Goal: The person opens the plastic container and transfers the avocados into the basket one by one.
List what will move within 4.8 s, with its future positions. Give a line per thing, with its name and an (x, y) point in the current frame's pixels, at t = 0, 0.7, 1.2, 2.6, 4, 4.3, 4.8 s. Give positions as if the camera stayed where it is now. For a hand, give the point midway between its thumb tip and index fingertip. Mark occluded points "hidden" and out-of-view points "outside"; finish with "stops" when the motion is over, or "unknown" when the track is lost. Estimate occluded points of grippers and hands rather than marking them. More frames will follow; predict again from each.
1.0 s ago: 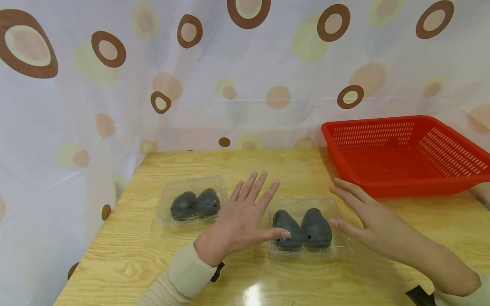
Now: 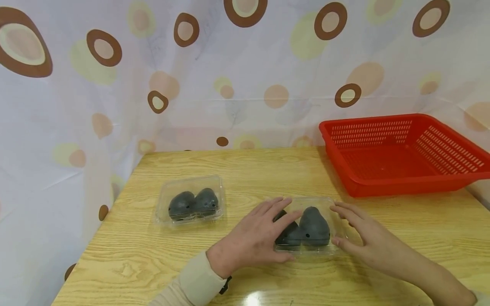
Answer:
left hand: (302, 232) (301, 234) (300, 229) (300, 223) (307, 220) (311, 219) (315, 216)
right hand: (331, 219) (334, 219) (336, 221) (344, 224) (340, 222) (342, 218) (340, 215)

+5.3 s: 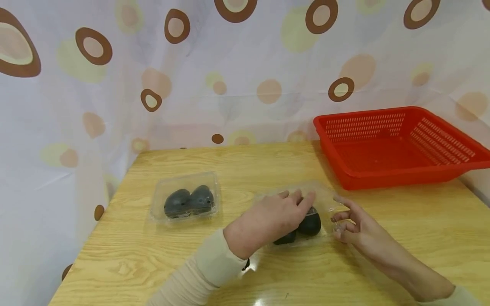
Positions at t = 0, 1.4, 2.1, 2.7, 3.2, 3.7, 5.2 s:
dark green avocado: (309, 220) (309, 220) (309, 220) (309, 220) (297, 213) (298, 213) (308, 201)
left hand: (307, 197) (283, 207) (277, 213) stops
right hand: (334, 210) (333, 218) (333, 208) (309, 203) (294, 212) (295, 212) (305, 199)

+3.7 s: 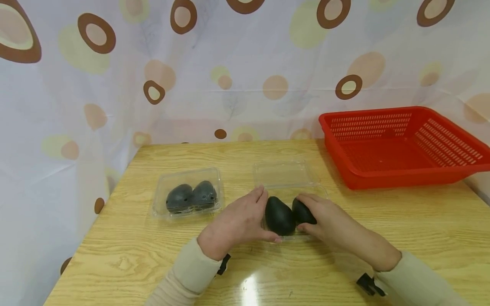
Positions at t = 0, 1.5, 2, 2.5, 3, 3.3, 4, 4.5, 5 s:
dark green avocado: (306, 212) (318, 201) (328, 189) (354, 166) (376, 155) (375, 154) (364, 155) (362, 158) (362, 164)
right hand: (299, 211) (311, 198) (320, 186) (344, 166) (366, 155) (365, 153) (357, 155) (354, 161) (354, 159)

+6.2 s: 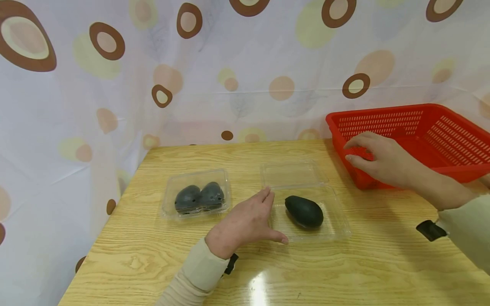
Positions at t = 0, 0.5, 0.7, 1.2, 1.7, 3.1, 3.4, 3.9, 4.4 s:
right hand: (347, 155) (332, 169) (327, 175) (317, 192) (308, 200) (297, 216) (294, 217) (296, 214) (301, 207)

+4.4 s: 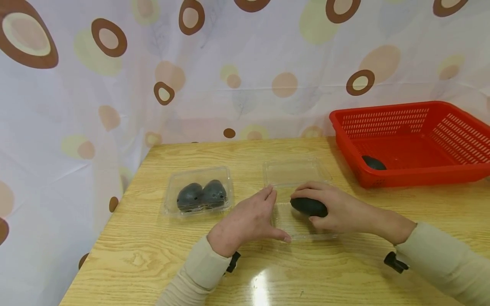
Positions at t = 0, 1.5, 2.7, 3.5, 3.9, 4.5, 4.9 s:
dark green avocado: (309, 207) (338, 176) (380, 146) (396, 150) (393, 153) (396, 158) (398, 163)
right hand: (304, 205) (331, 177) (370, 148) (385, 151) (386, 153) stops

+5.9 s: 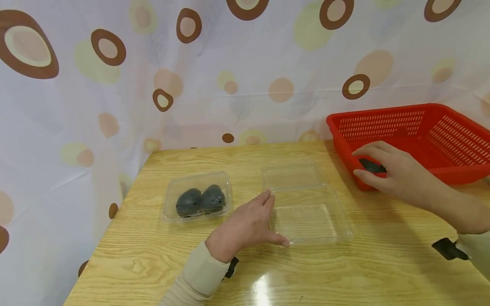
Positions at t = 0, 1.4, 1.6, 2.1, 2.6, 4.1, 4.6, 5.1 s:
clear plastic clamshell container: (309, 218) (307, 218) (306, 217) (304, 212) (305, 201) (313, 181) stops
right hand: (354, 167) (321, 213) (320, 212) (320, 206) (321, 196) (330, 179) (319, 181) (301, 183)

